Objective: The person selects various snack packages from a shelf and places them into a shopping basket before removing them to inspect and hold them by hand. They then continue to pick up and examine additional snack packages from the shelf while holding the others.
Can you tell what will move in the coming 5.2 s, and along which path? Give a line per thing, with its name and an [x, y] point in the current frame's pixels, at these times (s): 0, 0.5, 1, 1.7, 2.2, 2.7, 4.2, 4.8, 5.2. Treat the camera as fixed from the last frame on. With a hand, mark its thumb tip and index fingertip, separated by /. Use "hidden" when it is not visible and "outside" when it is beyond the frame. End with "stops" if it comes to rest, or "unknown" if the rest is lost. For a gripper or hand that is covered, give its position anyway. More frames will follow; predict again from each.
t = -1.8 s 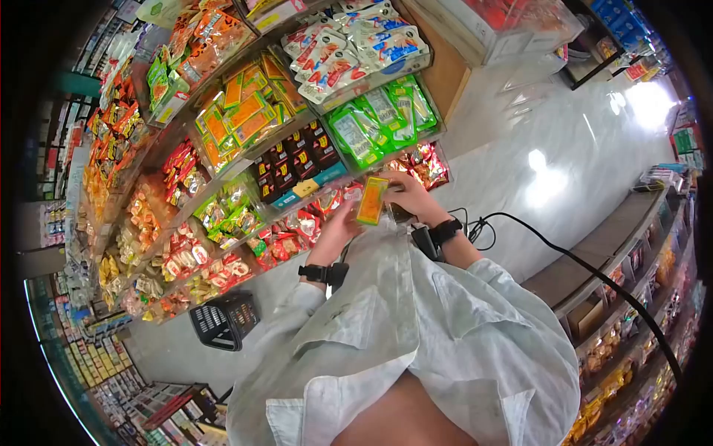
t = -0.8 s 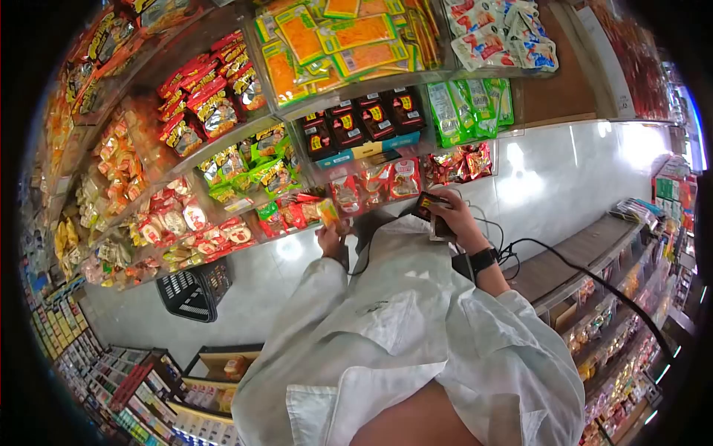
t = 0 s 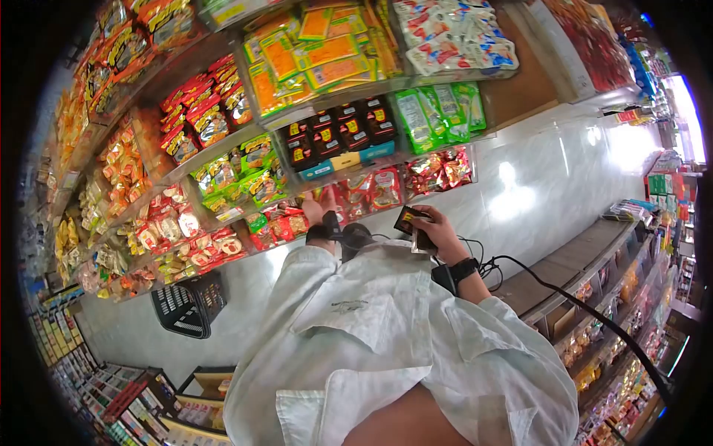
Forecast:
orange snack packet with green edges: [313, 208] [312, 195] [351, 207] [325, 87] [321, 55] stops
dark brown snack packet with yellow label: [410, 219] [459, 222] [452, 195] [426, 182] [419, 185] [412, 175] [455, 157] [390, 186] [374, 187]
dark brown snack packet with clear edges: [423, 241] [467, 242] [461, 217] [435, 203] [427, 206] [419, 196] [461, 181] [415, 211] [405, 217]
left hand: [306, 189]/[312, 182] [313, 195]/[319, 190] [354, 209]/[356, 207] [333, 123]/[315, 90] [312, 91]/[306, 67] [356, 175]/[358, 163] [376, 120]/[357, 105] [388, 190]/[381, 178] [364, 192]/[356, 182]
right hand: [413, 219]/[412, 208] [463, 223]/[459, 212] [455, 195]/[454, 188] [429, 181]/[428, 174] [423, 184]/[423, 179] [410, 176]/[411, 171] [459, 160]/[457, 153] [409, 190]/[407, 191] [397, 199]/[394, 200]

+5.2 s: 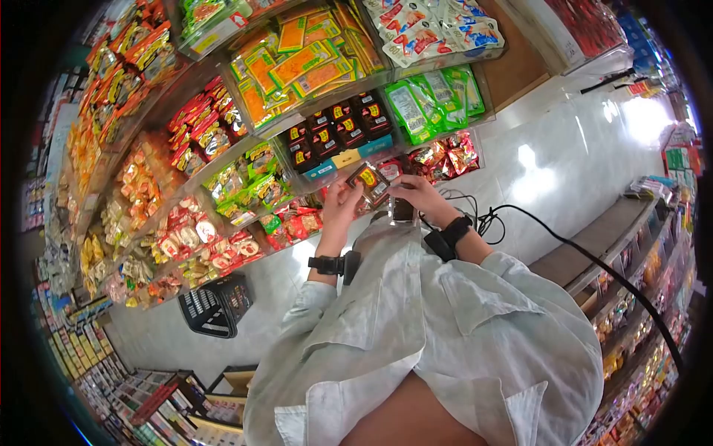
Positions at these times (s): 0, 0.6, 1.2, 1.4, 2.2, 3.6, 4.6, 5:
dark brown snack packet with yellow label: [369, 182] [386, 217] [363, 142] [352, 126] hidden hidden hidden hidden
dark brown snack packet with clear edges: [402, 209] [412, 245] [395, 172] [395, 153] [402, 161] [416, 133] [297, 139] [315, 131]
left hand: [359, 188]/[352, 179] [387, 235]/[387, 232] [362, 153]/[363, 156] [360, 126]/[349, 119] [346, 114]/[337, 106] [386, 127]/[369, 114] [302, 136]/[295, 136] [316, 133]/[309, 124]
right hand: [392, 191]/[391, 193] [400, 227]/[398, 224] [385, 150]/[384, 140] [390, 128]/[394, 119] [402, 139]/[401, 140] [412, 111]/[408, 113] [392, 153]/[390, 150] [406, 166]/[403, 163]

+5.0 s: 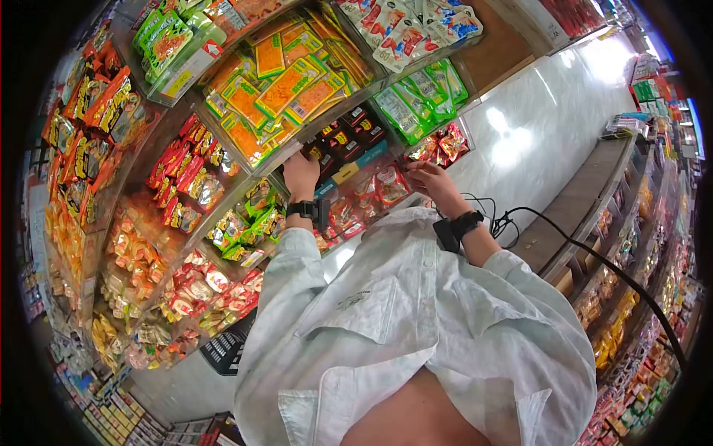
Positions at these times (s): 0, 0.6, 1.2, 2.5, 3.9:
left hand: [310, 154]/[299, 147] [370, 222]/[366, 217] [412, 305]/[407, 299] [267, 411]/[269, 408] [283, 413]/[281, 415]
right hand: [413, 171]/[409, 168] [439, 189]/[435, 187] [415, 254]/[413, 257] [305, 429]/[317, 419] [217, 387]/[219, 387]

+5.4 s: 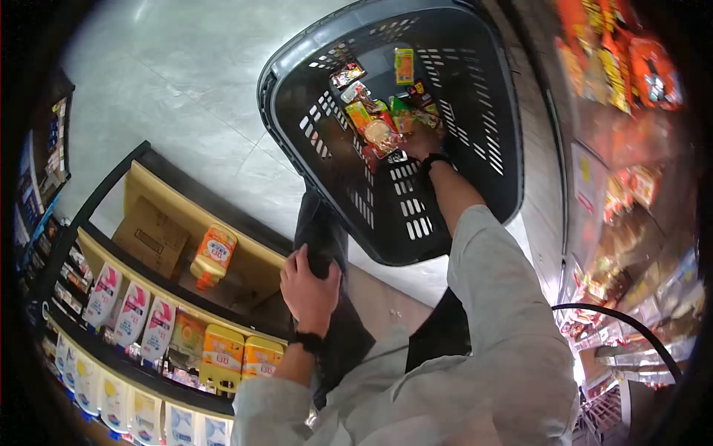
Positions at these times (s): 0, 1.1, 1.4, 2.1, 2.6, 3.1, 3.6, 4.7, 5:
orange snack packet with green edges: hidden hidden hidden hidden hidden hidden hidden [380, 138] [410, 142]
bunch of red and white snack packets: hidden hidden hidden hidden hidden hidden hidden [396, 145] [417, 143]
left hand: [330, 267]/[305, 246] [321, 262]/[298, 244] [324, 258]/[300, 242] stops
right hand: [398, 144]/[414, 129] [408, 158]/[404, 145] [399, 146]/[401, 129] [400, 161]/[400, 142] [397, 156]/[397, 144] [406, 135]/[403, 127] [411, 138]/[411, 112] [409, 149]/[409, 131] [422, 144]/[429, 127]

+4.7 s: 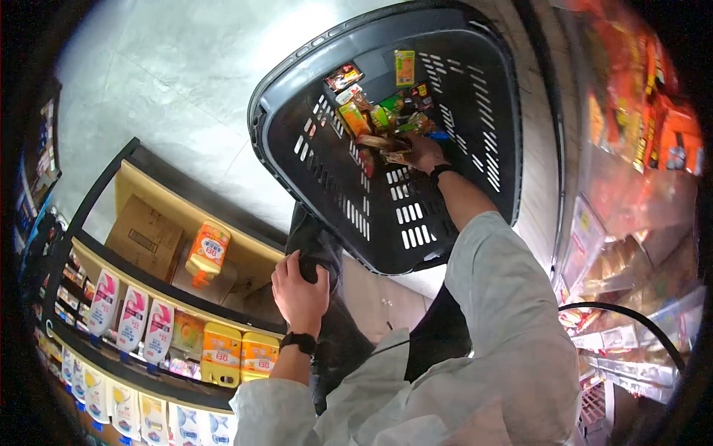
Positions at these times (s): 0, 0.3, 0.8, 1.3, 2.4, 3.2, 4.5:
orange snack packet with green edges: [377, 142] [407, 148] [384, 198] outside outside outside [476, 425]
bunch of red and white snack packets: [392, 149] [414, 150] [419, 179] outside outside outside [487, 433]
red snack packet with clear window: hidden hidden hidden hidden outside outside [467, 441]
right hand: [405, 154]/[406, 136] [420, 152]/[427, 134] [422, 194]/[416, 180] outside outside outside [473, 440]/[473, 434]

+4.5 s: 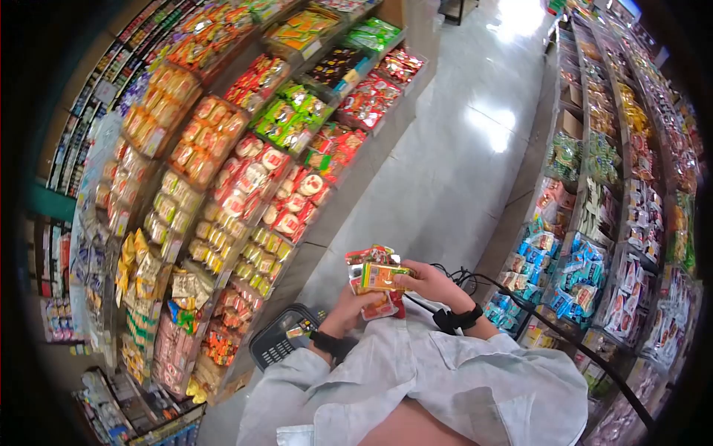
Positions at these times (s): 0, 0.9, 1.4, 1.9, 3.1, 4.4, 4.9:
orange snack packet with green edges: [385, 277] [396, 87] [330, 49] [292, 27] stops
bunch of red and white snack packets: [369, 269] [358, 106] [331, 80] [337, 63] [369, 85] [404, 59] [354, 69]
red snack packet with clear window: [382, 304] [371, 110] [346, 78] [352, 59] [386, 86] [422, 49] [392, 66]
left hand: [381, 296]/[384, 279] [365, 107]/[367, 101] [334, 78]/[330, 79] [345, 60]/[338, 62] [376, 83]/[370, 83] [411, 56]/[404, 59] [361, 66]/[354, 68]
right hand: [397, 279]/[397, 277] [399, 83]/[396, 83] [336, 35]/[332, 38] [298, 17]/[290, 19] [396, 37]/[394, 39] [421, 43]/[417, 46] [397, 62]/[396, 62]

